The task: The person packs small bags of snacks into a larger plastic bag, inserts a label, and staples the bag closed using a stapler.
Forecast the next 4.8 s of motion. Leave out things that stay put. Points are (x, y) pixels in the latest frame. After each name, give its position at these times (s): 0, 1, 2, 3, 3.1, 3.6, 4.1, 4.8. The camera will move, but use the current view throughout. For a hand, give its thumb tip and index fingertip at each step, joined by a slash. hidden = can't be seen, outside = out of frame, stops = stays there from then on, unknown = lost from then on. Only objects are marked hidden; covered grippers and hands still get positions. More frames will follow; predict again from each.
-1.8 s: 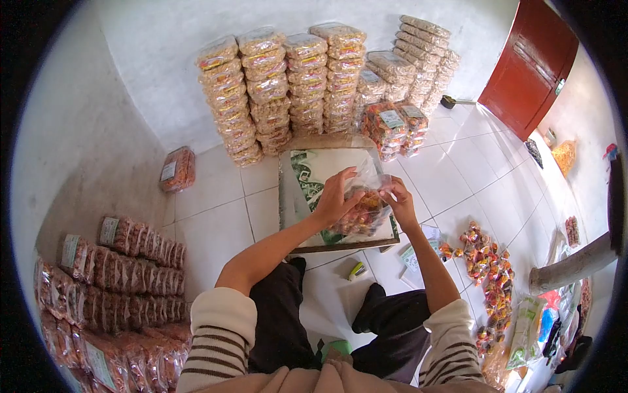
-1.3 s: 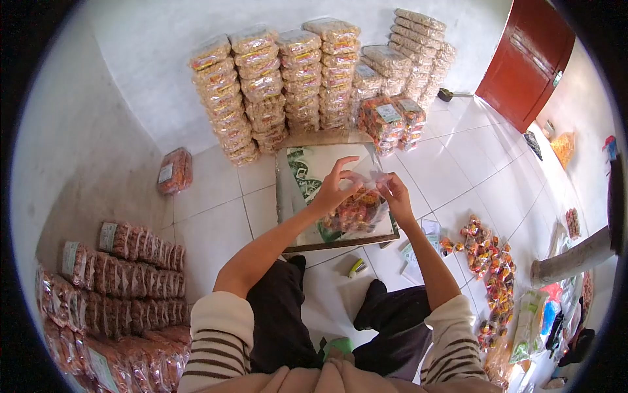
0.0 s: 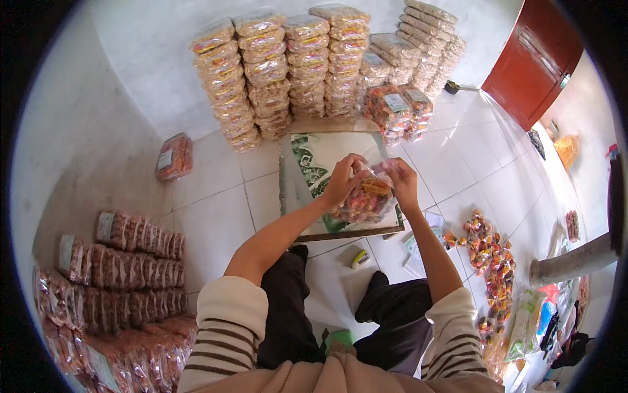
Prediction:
left hand: (369, 171)/(362, 168) (382, 171)/(376, 169) (375, 163)/(370, 166) (380, 171)/(374, 167) (379, 172)/(371, 168) (370, 164)/(360, 162) (367, 159)/(358, 158) (358, 149)/(348, 150)
right hand: (385, 166)/(382, 165) (393, 176)/(394, 173) (391, 163)/(390, 174) (374, 174)/(379, 174) (374, 175)/(377, 174) (388, 187)/(388, 178) (381, 186)/(383, 180) (364, 173)/(369, 170)

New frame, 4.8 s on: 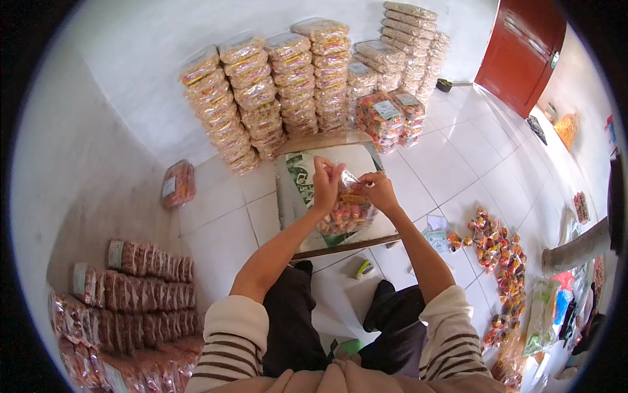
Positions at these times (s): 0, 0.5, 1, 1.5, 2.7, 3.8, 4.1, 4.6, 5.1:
clear plastic bag of snack packets: (348, 209) (345, 210) (350, 204) (354, 204) (359, 205) (346, 194) (347, 189) stops
left hand: (344, 164)/(333, 167) (347, 162)/(335, 172) (352, 201)/(337, 177) (354, 188)/(343, 167) (357, 188)/(355, 171) (342, 174)/(334, 157) (341, 172)/(339, 163) stops
right hand: (353, 187)/(357, 184) (355, 185)/(359, 181) (355, 179)/(361, 176) (362, 180)/(363, 178) (365, 179)/(367, 177) (373, 167)/(378, 155) (357, 177)/(360, 169) (351, 175)/(355, 158) (369, 164)/(368, 164)

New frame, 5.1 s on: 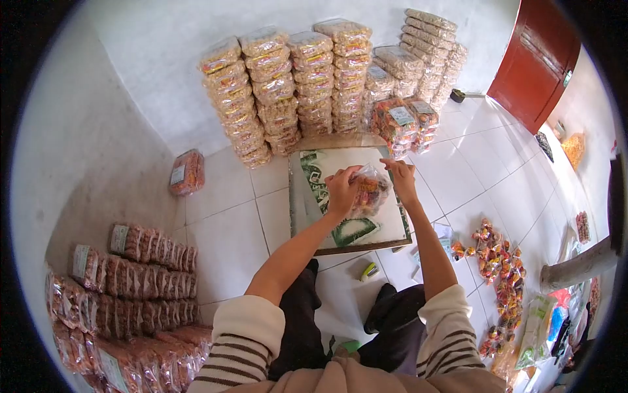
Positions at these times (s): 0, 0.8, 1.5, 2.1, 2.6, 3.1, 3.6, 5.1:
clear plastic bag of snack packets: (367, 193) (361, 198) (356, 204) (359, 206) (359, 208) (356, 211) (356, 219) (357, 211)
left hand: (360, 177)/(360, 167) (366, 178)/(359, 164) (358, 185)/(353, 181) (370, 180)/(364, 178) (364, 179)/(362, 183) (363, 187)/(358, 183) (361, 191)/(357, 190) (362, 188)/(358, 185)
right hand: (386, 168)/(385, 167) (369, 173)/(371, 171) (374, 172)/(374, 176) (375, 177)/(377, 179) (372, 179)/(373, 174) (370, 190)/(373, 186) (371, 191)/(372, 189) (375, 184)/(375, 177)

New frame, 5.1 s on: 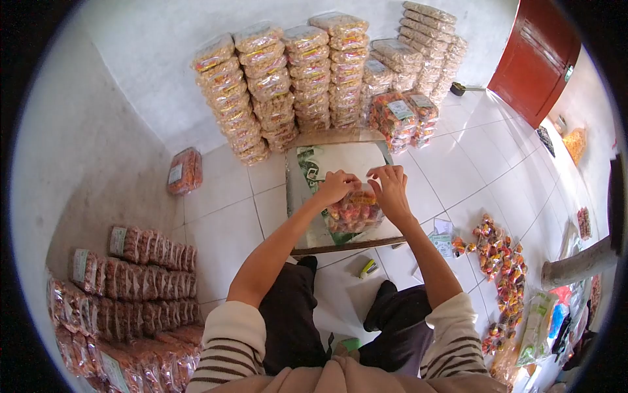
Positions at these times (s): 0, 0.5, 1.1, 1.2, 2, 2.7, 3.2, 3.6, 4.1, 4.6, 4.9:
clear plastic bag of snack packets: (354, 209) (348, 209) (350, 213) (351, 214) (349, 215) (352, 215) (353, 218) (354, 219) (354, 228) (348, 238) (342, 216)
left hand: (359, 186)/(355, 182) (353, 181)/(351, 183) (355, 199)/(355, 191) (355, 200)/(354, 192) (358, 200)/(350, 198) (351, 208)/(355, 198) (350, 208)/(355, 198) (354, 209)/(358, 201) (357, 219)/(358, 208) (348, 252)/(351, 260) (347, 238)/(348, 244)
right hand: (372, 181)/(372, 175) (366, 193)/(364, 184) (370, 200)/(369, 192) (371, 200)/(368, 193) (371, 206)/(367, 198) (373, 209)/(367, 198) (372, 210)/(368, 201) (369, 211)/(367, 201) (372, 217)/(369, 210) (365, 263)/(363, 254) (358, 248)/(355, 239)

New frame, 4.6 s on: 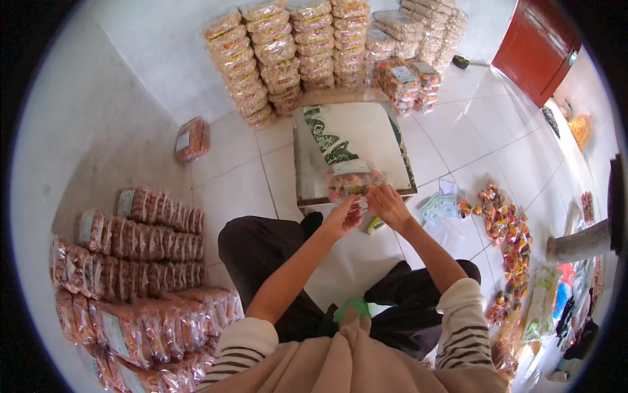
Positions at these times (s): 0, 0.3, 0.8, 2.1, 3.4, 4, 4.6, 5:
clear plastic bag of snack packets: (354, 180) (348, 161) (347, 153) (345, 164) (355, 162) (354, 160) stops
yellow-green stapler: (375, 225) (375, 225) (375, 225) (375, 225) (375, 225) (377, 224) (389, 205) (372, 203)
left hand: (355, 194)/(358, 203) (353, 183)/(355, 190) (354, 180)/(355, 184) (351, 192)/(354, 194) (364, 191)/(364, 192) (365, 188)/(365, 189) (361, 188)/(361, 190) (360, 189)/(360, 191)
right hand: (372, 204)/(370, 194) (365, 192)/(362, 182) (370, 178)/(375, 172) (364, 192)/(359, 194) (381, 186)/(378, 193) (372, 220)/(386, 228) (406, 192)/(381, 186) (377, 188)/(367, 194)

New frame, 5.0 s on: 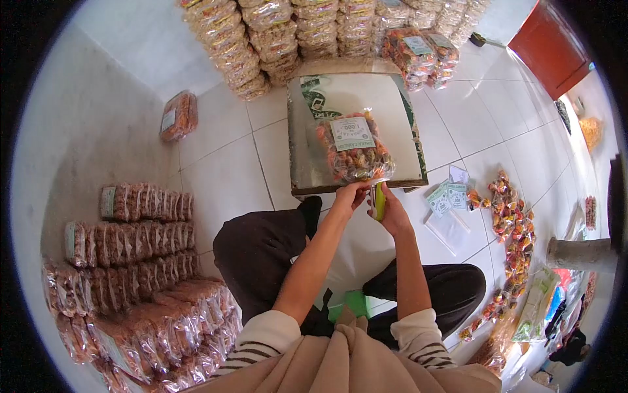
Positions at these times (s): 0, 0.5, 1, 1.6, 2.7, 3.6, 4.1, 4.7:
clear plastic bag of snack packets: (355, 147) (351, 149) (347, 149) (348, 152) (350, 154) (495, 140) (467, 86) (492, 18)
yellow-green stapler: (379, 200) (372, 198) (368, 200) (366, 207) (376, 220) stops
left hand: (365, 181)/(365, 182) (359, 185)/(360, 186) (362, 184)/(363, 187) (368, 186)/(364, 188) (333, 158)/(325, 159) (480, 130)/(475, 124) (454, 81)/(442, 80) (484, 16)/(459, 10)
right hand: (386, 184)/(373, 189) (373, 179)/(367, 186) (368, 180)/(365, 184) (372, 186)/(363, 189) (372, 154)/(372, 159) (524, 159)/(507, 155) (491, 95)/(487, 101) (514, 29)/(515, 43)

